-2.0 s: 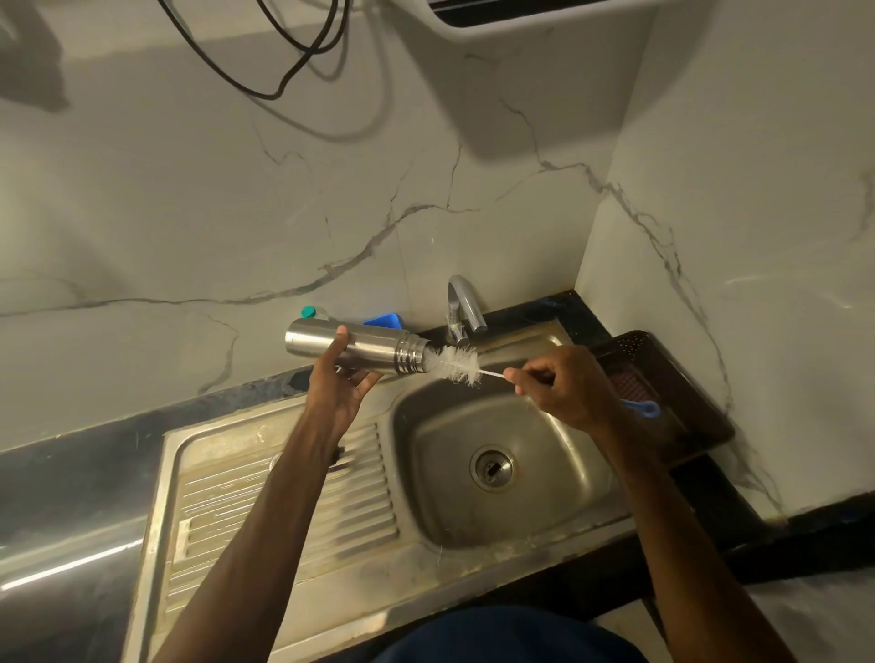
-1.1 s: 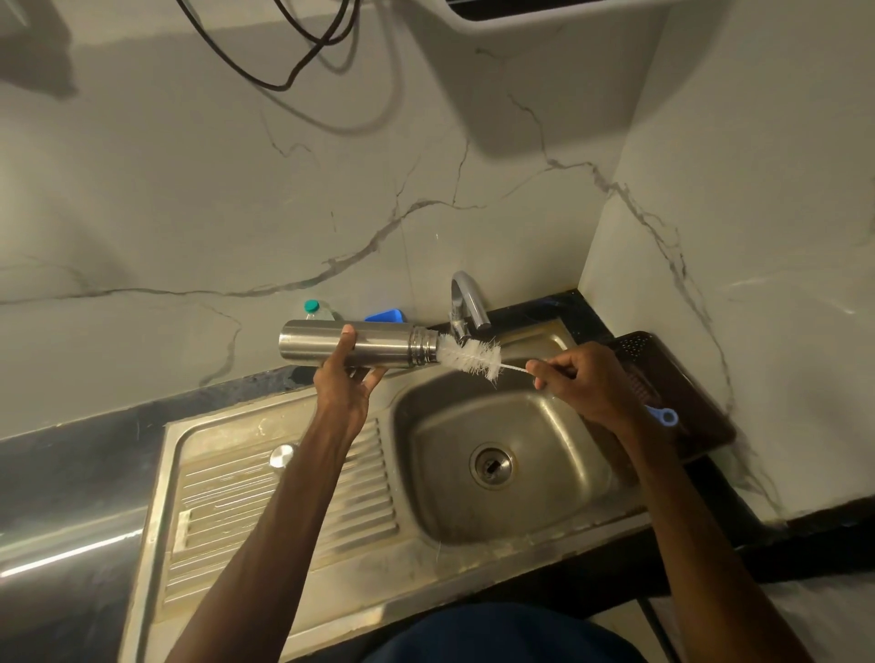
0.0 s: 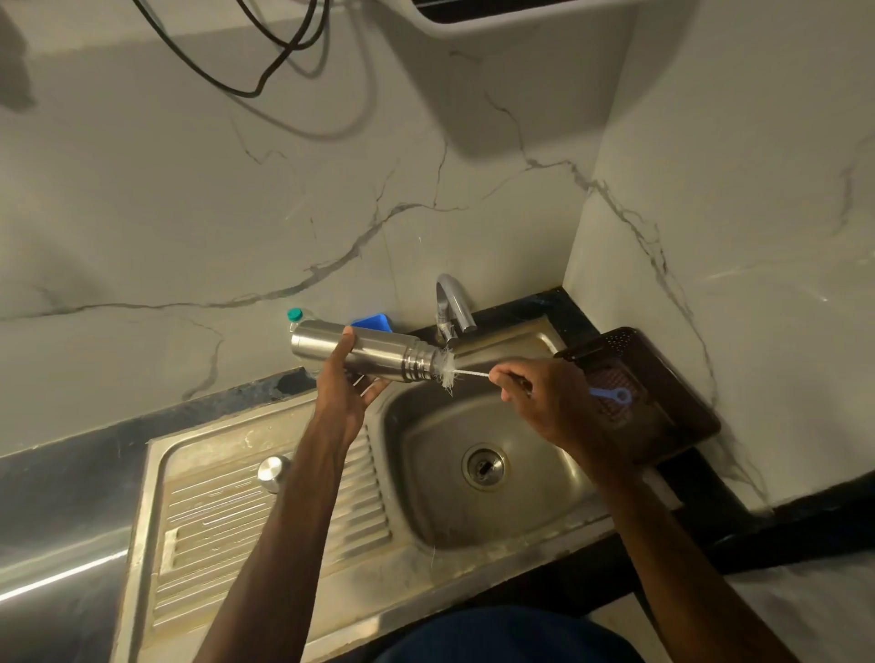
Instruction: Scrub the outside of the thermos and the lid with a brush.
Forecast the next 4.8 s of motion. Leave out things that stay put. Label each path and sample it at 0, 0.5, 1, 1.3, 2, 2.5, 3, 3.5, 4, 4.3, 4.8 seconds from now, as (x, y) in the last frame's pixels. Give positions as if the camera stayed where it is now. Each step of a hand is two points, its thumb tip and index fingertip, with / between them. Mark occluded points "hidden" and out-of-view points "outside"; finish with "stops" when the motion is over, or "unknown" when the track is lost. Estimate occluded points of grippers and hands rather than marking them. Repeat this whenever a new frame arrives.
stainless steel thermos: (365, 351) (366, 349) (364, 349) (382, 340) (369, 337) (380, 343) (379, 345) (380, 343) (377, 345) (363, 335) (353, 324)
blue and white bottle brush: (465, 373) (448, 388) (456, 394) (455, 398) (466, 403) (458, 392) (462, 385) (461, 381) (462, 380) (466, 383) (468, 391)
left hand: (359, 337)/(352, 350) (359, 332)/(359, 345) (354, 334)/(353, 344) (372, 331)/(372, 335) (361, 328)/(361, 334) (376, 331)/(367, 338) (375, 333)/(367, 343) (376, 335)/(372, 341) (371, 333)/(365, 340) (354, 325)/(357, 332) (341, 320)/(349, 320)
right hand: (495, 372)/(495, 376) (480, 391)/(477, 409) (488, 400)/(480, 421) (471, 405)/(465, 420) (488, 424)/(483, 429) (472, 399)/(469, 403) (473, 385)/(476, 389) (474, 381)/(476, 391) (477, 383)/(483, 388) (494, 390)/(492, 399) (494, 402)/(490, 418)

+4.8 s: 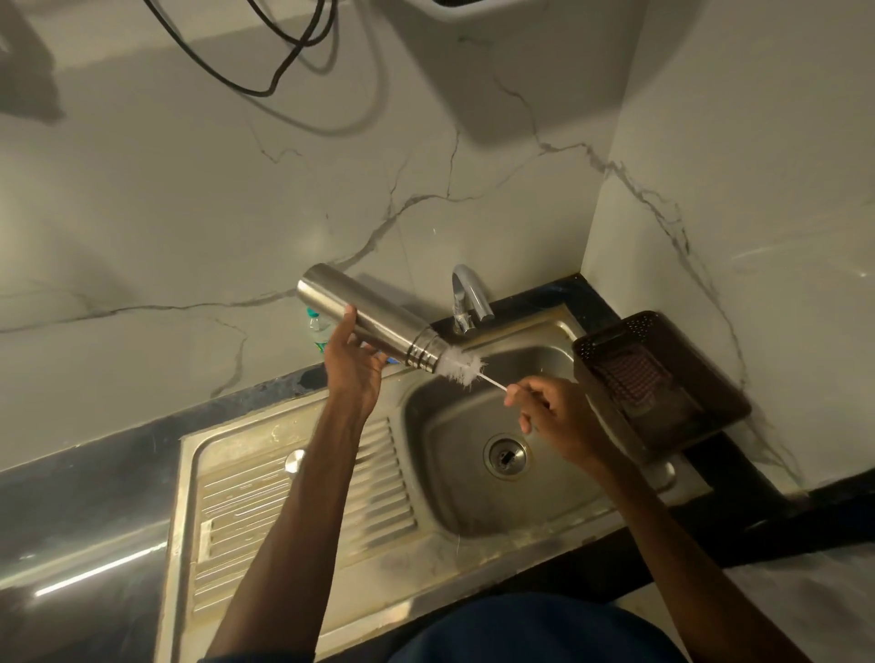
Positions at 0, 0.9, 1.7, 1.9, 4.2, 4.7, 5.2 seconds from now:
stainless steel thermos: (370, 317) (394, 361) (415, 355) (413, 348) (384, 325) (379, 327) (379, 331)
blue and white bottle brush: (487, 379) (500, 365) (488, 362) (482, 375) (440, 372) (440, 384) (441, 398)
left hand: (359, 313)/(366, 313) (373, 336)/(405, 343) (390, 331)/(422, 338) (391, 325)/(415, 336) (365, 324)/(393, 333) (356, 337)/(375, 342) (375, 373)/(367, 371)
right hand: (513, 389)/(510, 405) (530, 380)/(522, 397) (521, 386)/(509, 395) (515, 393)/(503, 407) (466, 383)/(463, 407) (467, 392)/(466, 416) (469, 406)/(469, 429)

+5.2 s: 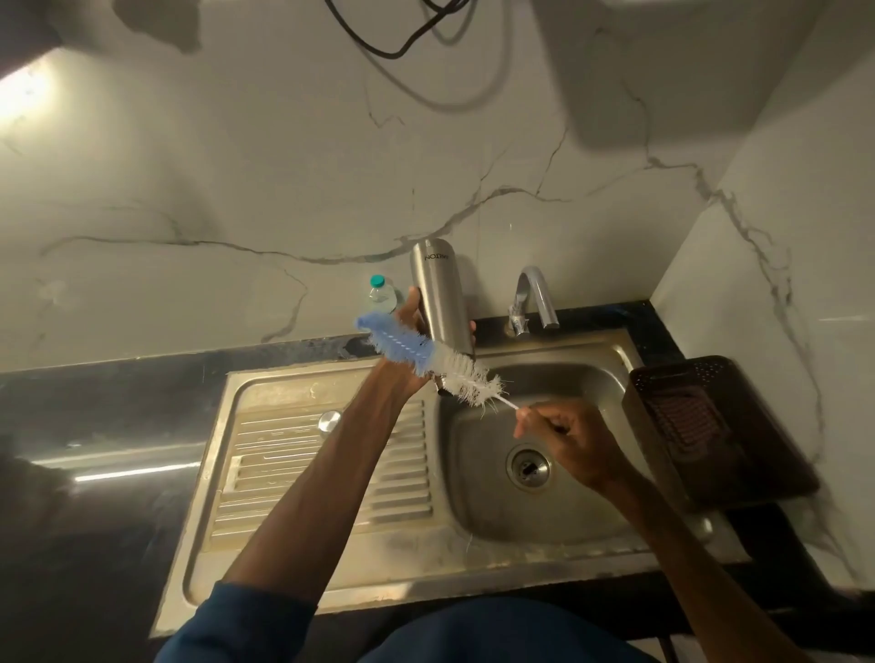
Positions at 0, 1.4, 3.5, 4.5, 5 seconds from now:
stainless steel thermos: (444, 316) (476, 337) (489, 338) stops
blue and white bottle brush: (495, 396) (521, 354) (532, 378) (545, 358) (542, 365)
left hand: (430, 356)/(425, 352) (461, 314)/(487, 333) (480, 328)/(502, 344) (488, 314)/(502, 342) (479, 313)/(494, 332)
right hand: (521, 412)/(517, 435) (544, 374)/(540, 395) (553, 401)/(546, 426) (562, 382)/(552, 407) (562, 389)/(549, 416)

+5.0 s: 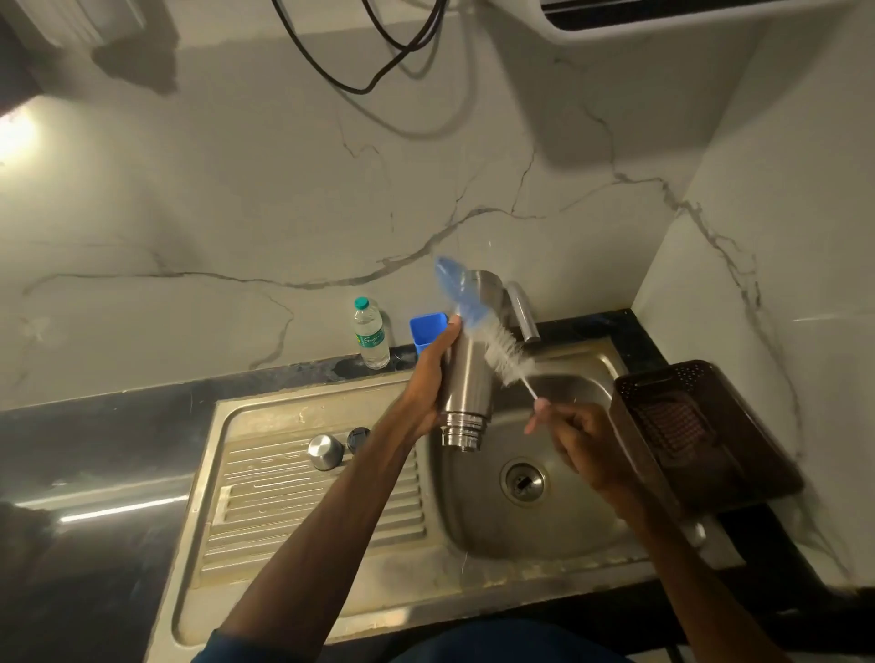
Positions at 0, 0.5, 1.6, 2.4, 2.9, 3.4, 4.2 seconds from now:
stainless steel thermos: (472, 361) (468, 354) (471, 365) (463, 358) (464, 350) (453, 353) (476, 373)
blue and white bottle brush: (522, 379) (519, 398) (526, 370) (522, 400) (516, 406) (510, 403) (524, 353)
left hand: (458, 331)/(475, 349) (455, 328)/(462, 343) (459, 337)/(477, 348) (447, 329)/(466, 347) (439, 338)/(461, 351) (447, 325)/(460, 349) (466, 330)/(493, 351)
right hand: (543, 401)/(533, 428) (540, 415)/(532, 446) (547, 387)/(541, 417) (546, 418)/(536, 450) (541, 424)/(536, 457) (534, 418)/(531, 448) (545, 372)/(541, 401)

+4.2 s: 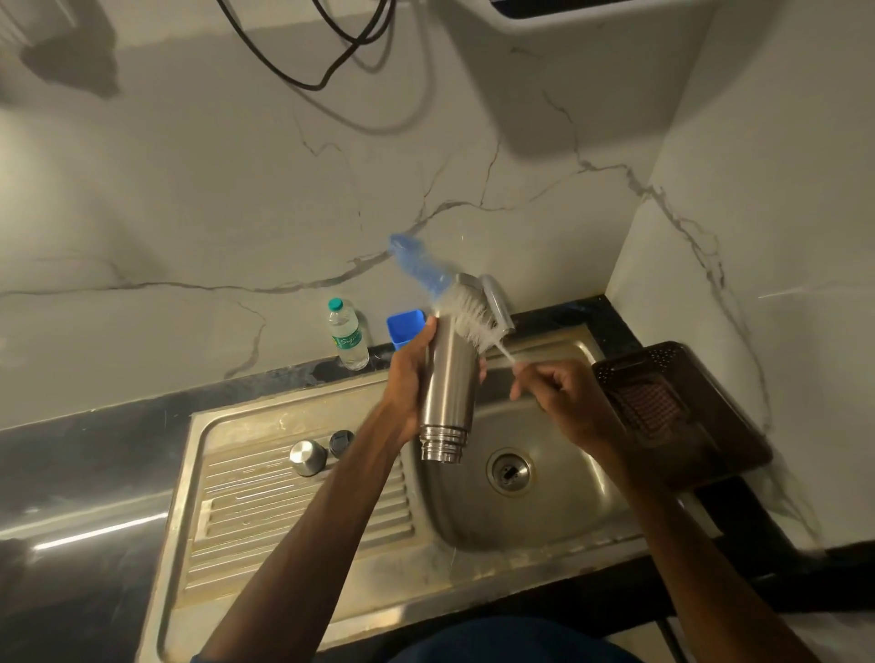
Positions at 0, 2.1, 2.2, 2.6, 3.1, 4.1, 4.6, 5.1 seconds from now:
stainless steel thermos: (451, 369) hidden (443, 348) (445, 354) (452, 368) (449, 353) stops
blue and white bottle brush: (498, 346) (501, 408) (506, 388) (496, 394) (512, 363) (509, 363) (510, 377) (503, 381)
right hand: (519, 363)/(517, 393) (528, 418)/(533, 450) (529, 401)/(531, 432) (527, 408)/(535, 442) (530, 377)/(535, 412) (529, 376)/(530, 412) (532, 397)/(531, 432) (525, 396)/(526, 433)

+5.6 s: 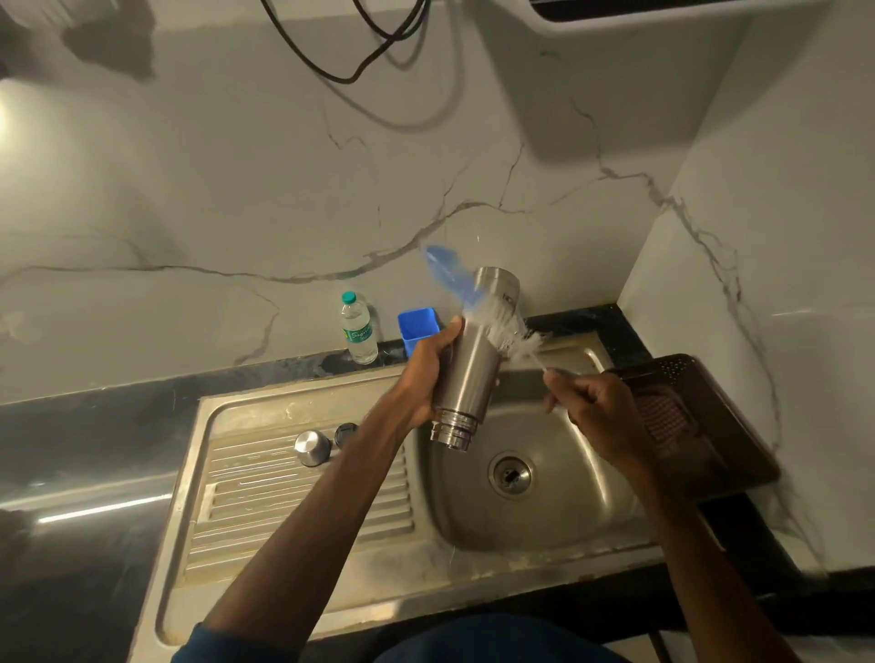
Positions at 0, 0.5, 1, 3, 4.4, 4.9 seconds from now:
stainless steel thermos: (476, 358) (472, 363) (477, 360) (464, 350) (448, 318) (431, 312)
blue and white bottle brush: (532, 354) (541, 332) (550, 310) (518, 381) (527, 364) (529, 373)
left hand: (459, 326)/(480, 347) (468, 323)/(486, 346) (472, 324)/(486, 342) (440, 323)/(460, 358) (451, 298)/(450, 302) (417, 293)/(434, 290)
right hand: (549, 371)/(549, 408) (557, 349)/(558, 385) (566, 325)/(566, 362) (542, 394)/(546, 428) (545, 389)/(535, 432) (544, 396)/(535, 440)

